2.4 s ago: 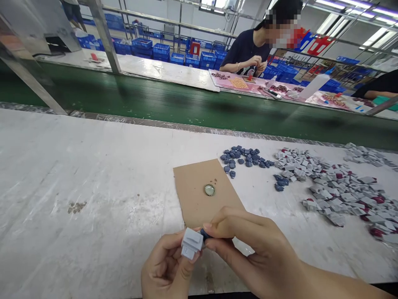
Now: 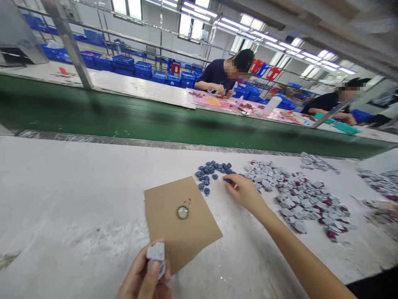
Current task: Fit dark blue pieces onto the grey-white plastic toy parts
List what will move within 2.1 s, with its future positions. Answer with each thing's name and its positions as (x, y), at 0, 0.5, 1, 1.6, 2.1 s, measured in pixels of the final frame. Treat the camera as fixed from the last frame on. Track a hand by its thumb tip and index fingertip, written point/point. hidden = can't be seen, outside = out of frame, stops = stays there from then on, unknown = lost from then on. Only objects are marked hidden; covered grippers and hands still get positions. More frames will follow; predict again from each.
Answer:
grey-white plastic toy part with maroon patch: (201, 237) (132, 263) (138, 258) (142, 262) (146, 272)
small dark blue piece: (229, 181) (194, 206) (182, 213) (178, 224) (160, 251)
right hand: (229, 184)/(223, 181) (193, 208)/(191, 205) (191, 214)/(180, 213) (177, 223)/(177, 219) (172, 251)/(154, 247)

